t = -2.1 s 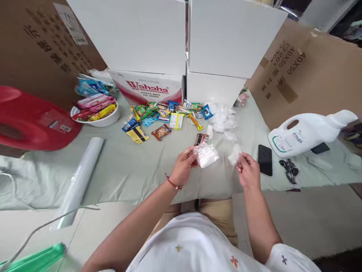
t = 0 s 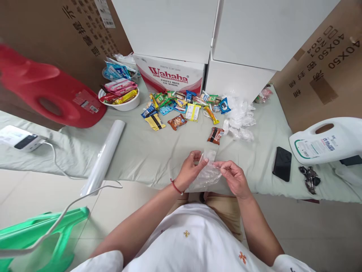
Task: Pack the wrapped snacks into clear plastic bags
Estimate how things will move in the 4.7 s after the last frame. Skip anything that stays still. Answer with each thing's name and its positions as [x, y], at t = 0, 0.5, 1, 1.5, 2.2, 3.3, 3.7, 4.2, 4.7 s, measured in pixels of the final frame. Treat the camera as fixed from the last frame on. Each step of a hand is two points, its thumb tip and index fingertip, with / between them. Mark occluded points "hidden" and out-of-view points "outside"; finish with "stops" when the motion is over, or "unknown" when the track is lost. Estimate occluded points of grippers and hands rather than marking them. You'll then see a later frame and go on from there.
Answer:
clear plastic bag: [208, 171] [219, 176] [217, 168] [216, 171] [204, 163] [194, 161] [195, 171] [192, 171] [186, 163]
right hand: [223, 168]/[222, 170] [236, 169]/[236, 170] [248, 160]/[238, 155] [222, 160]/[219, 161] [232, 155]/[231, 158] [202, 160]/[198, 164] [196, 181]/[188, 173] [211, 151]/[209, 154] [202, 147]/[202, 150]

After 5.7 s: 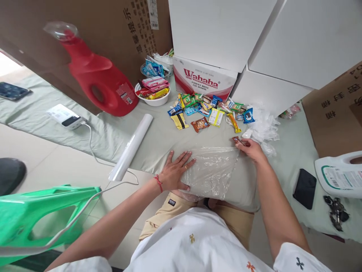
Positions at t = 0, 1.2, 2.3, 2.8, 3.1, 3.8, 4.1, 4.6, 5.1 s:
clear plastic bag: [212, 171] [208, 167] [205, 171] [208, 173] [207, 176] [209, 175] [205, 173] [196, 166] [198, 165]
brown wrapped snack: [240, 143] [205, 162] [206, 161] [208, 162] [207, 164] [208, 163] [205, 164] stops
left hand: [189, 189]/[195, 160] [190, 184]/[191, 155] [195, 141]/[194, 134] [197, 153]/[199, 154] [196, 178]/[202, 173] [198, 172]/[208, 171] [194, 169]/[205, 168] [184, 164]/[185, 169] [181, 162]/[181, 160]
right hand: [234, 144]/[239, 141] [240, 193]/[233, 181] [205, 160]/[204, 147] [217, 154]/[213, 155] [221, 175]/[211, 167] [222, 173]/[215, 171] [210, 154]/[207, 155] [209, 156]/[208, 160] [212, 156]/[207, 152]

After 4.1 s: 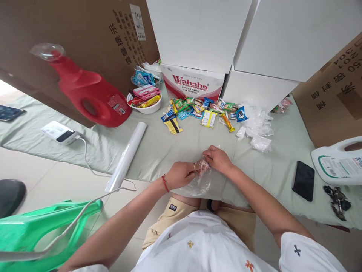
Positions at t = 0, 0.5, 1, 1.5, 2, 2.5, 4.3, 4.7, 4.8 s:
clear plastic bag: [201, 175] [192, 169] [194, 167] [200, 165] [208, 165] [208, 165] [287, 113] [298, 117] [298, 117]
brown wrapped snack: [201, 166] [197, 166] [198, 166] [199, 165] [205, 166] [206, 166] [286, 114] [295, 119] [295, 119]
white plastic bowl: [145, 101] [145, 101] [145, 101] [145, 101] [145, 101] [145, 101] [151, 98] [154, 101] [153, 100]
left hand: [190, 172]/[201, 170] [180, 168]/[182, 173] [177, 166]/[177, 165] [195, 159]/[197, 163] [200, 165]/[201, 158] [203, 167]/[197, 165] [152, 111]/[146, 106] [158, 110]/[157, 113] [161, 114]/[160, 118]
right hand: [205, 156]/[203, 157] [205, 158]/[204, 161] [207, 157]/[202, 153] [198, 170]/[193, 157] [214, 159]/[214, 162] [213, 160]/[214, 162] [285, 109]/[282, 110] [276, 154]/[276, 155] [279, 158]/[279, 159]

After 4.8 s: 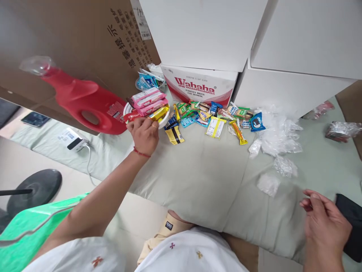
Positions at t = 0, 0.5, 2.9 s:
white plastic bowl: [147, 112] [195, 103] [326, 116]
clear blue bowl: [150, 83] [150, 83] [154, 98]
left hand: [159, 125]/[159, 129] [183, 103]/[185, 98] [158, 104]/[159, 107]
right hand: [310, 192]/[309, 192] [313, 212]/[308, 208] [271, 175]/[271, 171]

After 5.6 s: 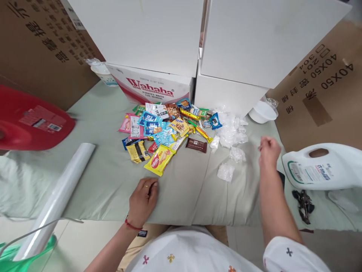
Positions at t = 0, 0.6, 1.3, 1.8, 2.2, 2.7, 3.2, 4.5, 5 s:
clear plastic bag: [215, 143] [213, 147] [183, 197] [180, 218] [182, 223] [189, 212] [189, 205] [180, 210] [182, 215]
left hand: [156, 184]/[159, 182] [157, 186]/[159, 185] [186, 206]/[182, 206] [177, 234]/[174, 226] [163, 235]/[161, 228] [169, 223]/[167, 209] [172, 209]/[173, 204] [147, 210]/[146, 196] [167, 232]/[167, 233]

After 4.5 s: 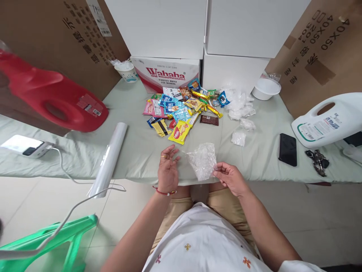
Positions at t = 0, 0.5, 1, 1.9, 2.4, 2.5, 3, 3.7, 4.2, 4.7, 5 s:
clear plastic bag: [203, 161] [205, 160] [206, 161] [207, 165] [214, 162] [212, 166] [201, 166] [198, 155] [206, 162] stops
left hand: [176, 159]/[175, 150] [195, 172]/[195, 174] [193, 173]/[199, 172] [193, 169]/[185, 149] [199, 166]/[201, 167] [195, 170]/[198, 171] [184, 178]/[187, 180] [197, 154]/[199, 165] [203, 155]/[198, 162] [207, 160]/[202, 167] [202, 163]/[197, 169]
right hand: [212, 172]/[213, 169] [224, 168]/[224, 167] [226, 158]/[217, 159] [222, 151]/[222, 155] [233, 150]/[233, 155] [236, 148]/[235, 153] [212, 148]/[213, 149] [217, 174]/[209, 171] [228, 179]/[223, 179] [227, 169]/[235, 146] [220, 151]/[219, 155]

